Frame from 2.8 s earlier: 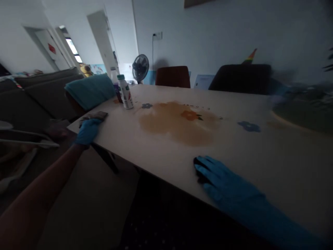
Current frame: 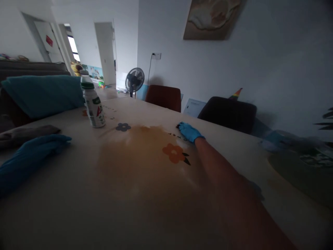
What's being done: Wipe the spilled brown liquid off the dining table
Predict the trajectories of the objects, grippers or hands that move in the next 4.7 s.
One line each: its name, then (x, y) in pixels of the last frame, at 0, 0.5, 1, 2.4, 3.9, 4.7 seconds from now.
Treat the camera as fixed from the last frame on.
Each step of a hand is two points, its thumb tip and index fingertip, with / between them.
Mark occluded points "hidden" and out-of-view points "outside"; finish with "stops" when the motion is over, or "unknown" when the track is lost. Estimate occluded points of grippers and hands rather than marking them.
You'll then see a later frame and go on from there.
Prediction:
black cleaning cloth: (179, 128) (213, 149) (208, 207) outside (130, 236) (192, 148)
right hand: (181, 128)/(177, 125) (215, 154)/(209, 147) (209, 226)/(200, 197) outside outside/(124, 215) (191, 150)/(191, 143)

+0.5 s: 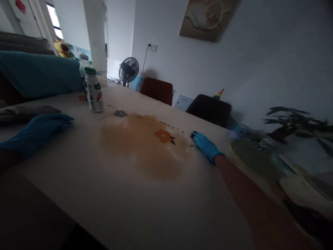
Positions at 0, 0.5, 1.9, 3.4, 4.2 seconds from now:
black cleaning cloth: (194, 136) (185, 172) (164, 228) (131, 187) (179, 134)
left hand: (65, 123)/(69, 124) (67, 126)/(72, 123) (62, 122)/(71, 118) (57, 120)/(61, 114) (59, 121)/(64, 117)
right hand: (195, 140)/(192, 134) (185, 181)/(180, 167) (171, 240)/(155, 225) (126, 202)/(125, 176) (178, 135)/(178, 131)

